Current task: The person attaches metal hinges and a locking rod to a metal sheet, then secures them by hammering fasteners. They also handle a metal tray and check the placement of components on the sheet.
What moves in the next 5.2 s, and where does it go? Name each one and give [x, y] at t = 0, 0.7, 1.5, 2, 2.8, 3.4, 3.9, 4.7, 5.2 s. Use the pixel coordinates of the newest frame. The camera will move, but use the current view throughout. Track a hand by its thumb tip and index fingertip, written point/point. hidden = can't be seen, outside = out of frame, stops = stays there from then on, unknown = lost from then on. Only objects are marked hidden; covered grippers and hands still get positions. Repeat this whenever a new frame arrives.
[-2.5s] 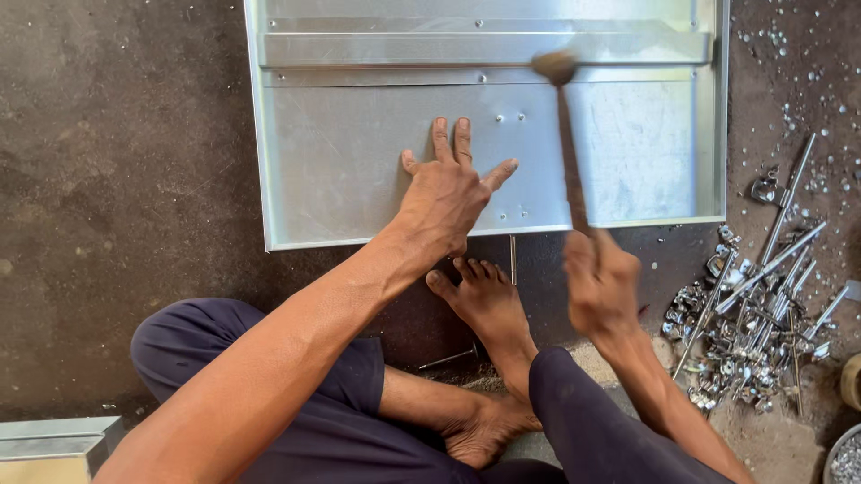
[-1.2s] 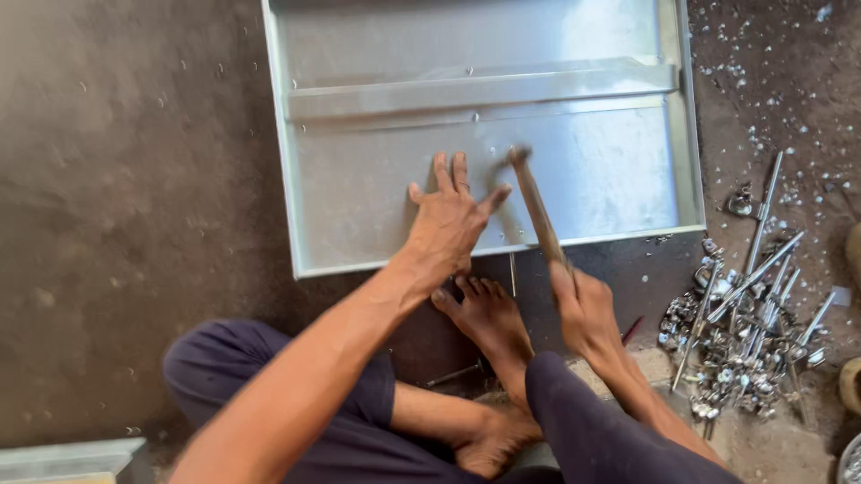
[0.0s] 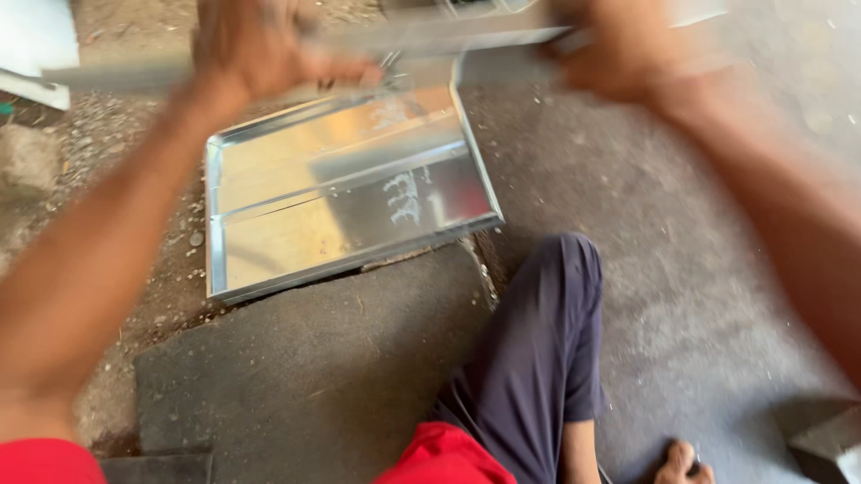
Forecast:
shallow sheet-metal tray: [404, 47] [298, 97] [322, 121] [282, 115] hidden hidden hidden [548, 105] [548, 105]
shallow sheet-metal tray: hidden hidden hidden hidden outside outside outside [843, 308] [732, 297]
rectangular steel block: [831, 444] [831, 444] [831, 444] [831, 444] [799, 304] [767, 308] [767, 308] [700, 304] hidden
left hand: [372, 78]/[307, 35] [282, 218]/[262, 206] [231, 266]/[216, 246] [221, 224]/[207, 205] [717, 349]/[748, 298] outside outside [785, 227]/[767, 221] [609, 259]/[612, 253]
right hand: [578, 38]/[567, 20] [418, 162]/[413, 154] [462, 168]/[458, 154] [483, 139]/[477, 121] outside outside outside [682, 302]/[723, 297] [684, 435]/[680, 436]

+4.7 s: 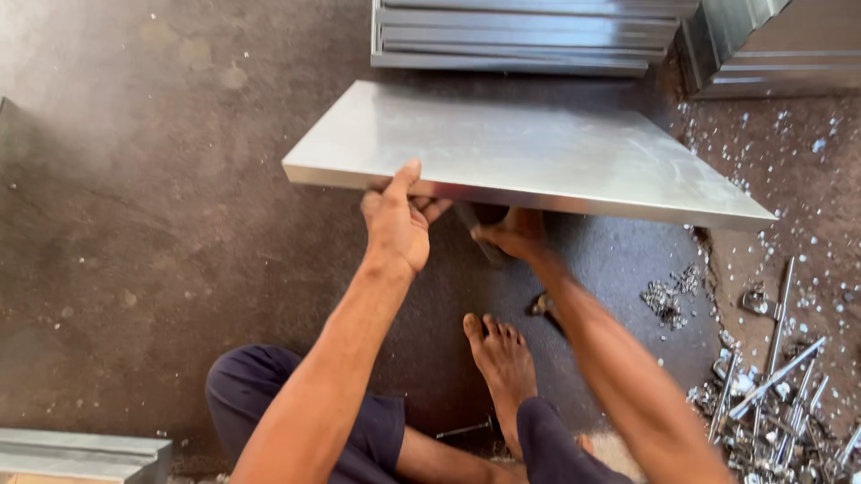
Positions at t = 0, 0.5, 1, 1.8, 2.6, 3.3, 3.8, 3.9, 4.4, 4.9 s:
shallow sheet-metal tray: [518, 155] [482, 214] [474, 210] [481, 237] stops
wooden-handled ball-peen hammer: [545, 309] [545, 309] [545, 309] hidden [676, 446] outside stops
left hand: [412, 168]/[404, 171] [401, 290]/[399, 279] [414, 303]/[414, 305] [603, 357]/[613, 346] [625, 393]/[606, 361] [669, 421]/[676, 411] [660, 421]/[678, 417] [658, 426]/[675, 417] [654, 409]/[643, 403] [655, 436]/[639, 414]
right hand: [475, 242]/[489, 195] [601, 312]/[604, 309] [646, 359]/[652, 352] [614, 380]/[627, 364] outside/[646, 482] [683, 462]/[699, 464] [698, 438]/[701, 428] [714, 438]/[719, 429] [696, 458]/[703, 447] [719, 478]/[730, 441]

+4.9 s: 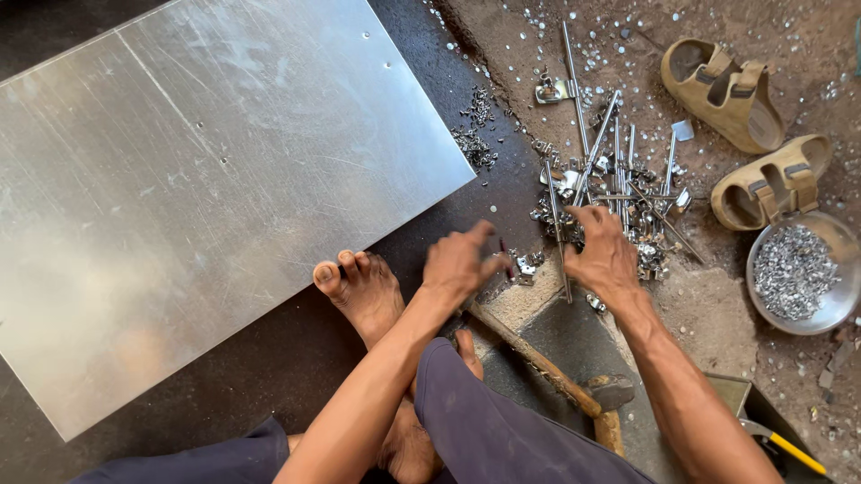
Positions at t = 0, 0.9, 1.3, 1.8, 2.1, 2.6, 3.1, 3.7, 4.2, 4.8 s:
steel locking rod with hasp: [557, 231] [477, 246] [514, 233] [127, 267] outside outside outside [55, 382] outside outside
small steel rod guide bracket: hidden [308, 233] [276, 245] [276, 245] [276, 245] [269, 249] [308, 253] [365, 346] [297, 313] [280, 260]
small steel rod guide bracket: hidden [295, 237] [291, 235] [291, 235] [291, 235] [291, 235] [291, 235] [285, 238] [293, 268] [304, 221]
small steel latch staple: hidden [264, 253] [224, 279] [198, 299] [188, 334] [171, 395] [171, 395] [161, 412] [152, 426] [254, 327]
left hand: [506, 262]/[489, 247] [292, 236]/[271, 226] [212, 277]/[195, 262] [204, 302]/[196, 287] [233, 326]/[218, 320] [251, 255]/[231, 242] [248, 268]/[240, 241] [238, 260]/[255, 243] [191, 419]/[160, 402] [282, 329]/[278, 325]
right hand: [574, 252]/[572, 215] [562, 247]/[566, 208] [580, 231]/[587, 207] [427, 219]/[421, 218] [357, 231]/[362, 234] [339, 240]/[341, 245] [355, 241]/[344, 247] [355, 305]/[372, 324] [315, 293]/[305, 302] [308, 270]/[289, 262]

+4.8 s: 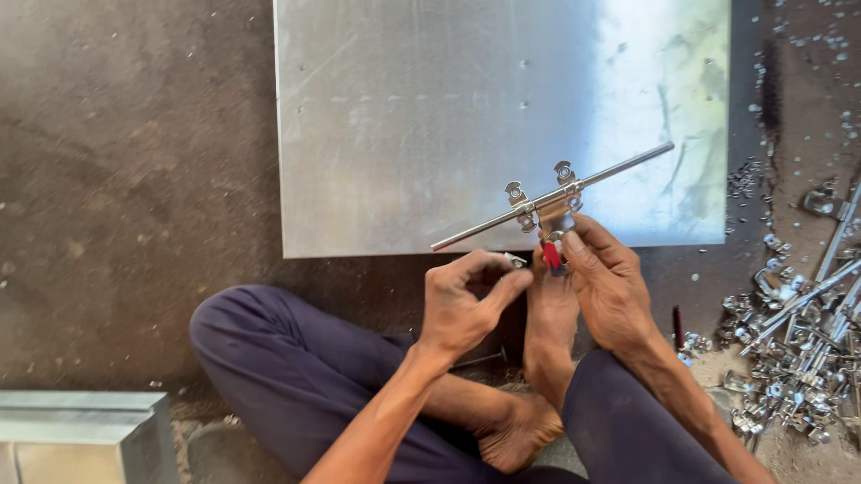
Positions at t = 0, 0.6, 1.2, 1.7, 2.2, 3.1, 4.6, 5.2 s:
steel locking rod with hasp: [552, 198] [521, 197] [505, 207] [507, 210] stops
small steel rod guide bracket: [521, 206] [503, 219] [507, 227] [506, 232] stops
small steel rod guide bracket: [568, 186] [528, 183] [499, 184] [508, 159] [496, 143] [506, 144] stops
short dark red marking pencil: [678, 327] [678, 327] [678, 327] [678, 327] [678, 327] [540, 241] [569, 176] [529, 138]
left hand: [523, 275]/[516, 268] [490, 272]/[491, 263] [495, 240]/[496, 222] [506, 159]/[492, 142] [503, 214]/[489, 118] [504, 238]/[504, 125] stops
right hand: [575, 237]/[557, 219] [550, 224]/[538, 208] [556, 218]/[521, 192] [547, 231]/[522, 202] [688, 319]/[705, 307] [536, 244]/[536, 231] [543, 173]/[543, 167] [530, 140]/[528, 133]

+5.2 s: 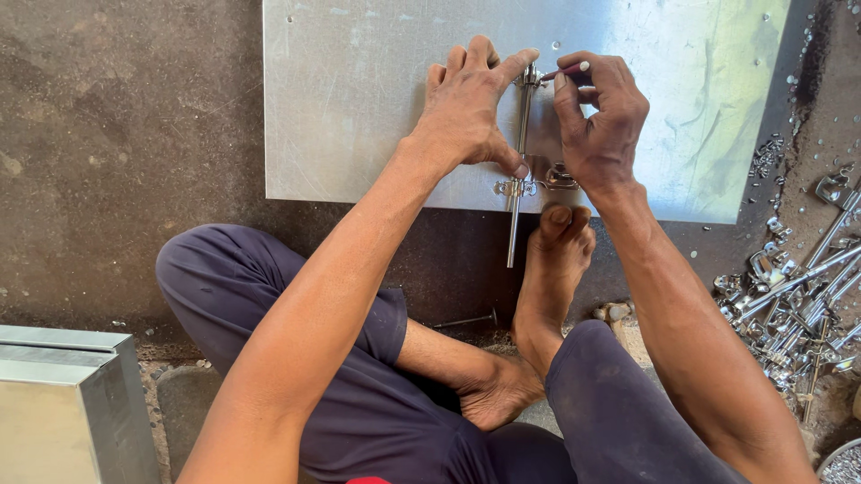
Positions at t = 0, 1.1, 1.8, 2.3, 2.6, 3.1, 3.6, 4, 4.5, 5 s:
shallow sheet-metal tray: [514, 78] [514, 78] [514, 78] [514, 78] [514, 78] [514, 78] [514, 78] [514, 78] [559, 21] [542, 82]
steel locking rod with hasp: [519, 164] [520, 167] [513, 169] [512, 171] [512, 171] [512, 171] [477, 246] [463, 285] stops
small steel rod guide bracket: [515, 187] [515, 187] [520, 192] [487, 217] [466, 233] [428, 263] stops
small steel rod guide bracket: [531, 78] [534, 78] [502, 74] [497, 75] [497, 75] [497, 75] [538, 243] [510, 246] stops
small steel latch staple: hidden [596, 170] [574, 174] [568, 173] [566, 176] [564, 185] [588, 183] [633, 193] [683, 203] hidden
short dark red marking pencil: [565, 71] [626, 156] [575, 197] [588, 198] [601, 195] [656, 229] [612, 216] [640, 222] [658, 181] hidden
left hand: [515, 185]/[532, 56] [519, 188]/[534, 57] [502, 162]/[493, 129] [553, 191]/[560, 164] [554, 195]/[559, 166] [545, 187]/[541, 119] [475, 262]/[522, 231] [475, 262]/[475, 227] [390, 108]/[407, 129] [420, 202]/[431, 208]
right hand: [563, 75]/[563, 64] [627, 168]/[613, 161] [567, 212]/[562, 194] [582, 204]/[588, 187] [588, 194]/[591, 185] [627, 223]/[628, 213] [596, 202]/[605, 196] [653, 231]/[660, 225] [810, 160]/[787, 176] [720, 218]/[707, 229]

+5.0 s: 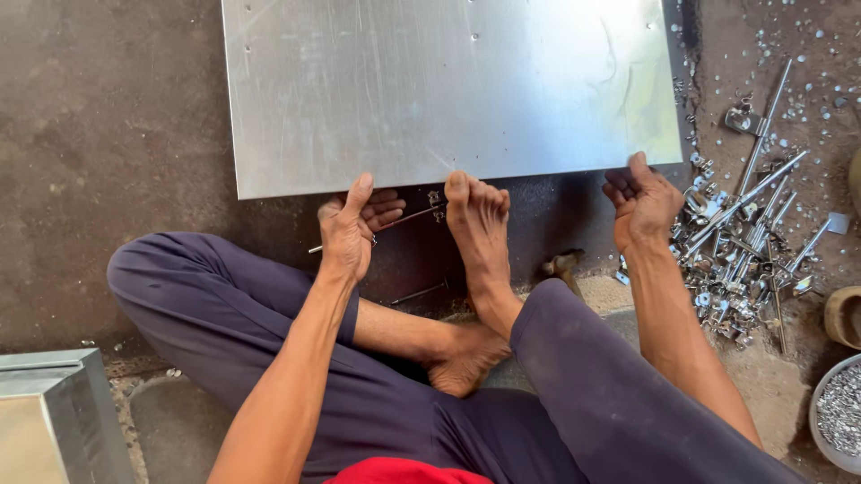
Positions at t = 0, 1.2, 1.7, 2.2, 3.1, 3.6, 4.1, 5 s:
shallow sheet-metal tray: [451, 60] [457, 79] stops
wooden-handled ball-peen hammer: [565, 274] [570, 263] [575, 214] [667, 240] [588, 211] [558, 213] [596, 203] [595, 189]
flat-headed steel nail punch: [421, 292] [419, 230] [456, 150] [453, 146] [478, 143] [481, 156] [507, 120] [497, 115]
left hand: [364, 179]/[380, 187] [427, 242]/[423, 222] [460, 162]/[460, 149] [454, 160]/[457, 137] [467, 162]/[473, 136] [471, 154]/[483, 141] [498, 134]/[503, 113] [501, 132]/[509, 122]
right hand: [644, 157]/[638, 170] [469, 216]/[467, 190] [600, 282]/[596, 255] [633, 291]/[631, 272] [598, 274]/[596, 251] [596, 273]/[591, 250] [609, 267]/[608, 254] [612, 255]/[605, 257]

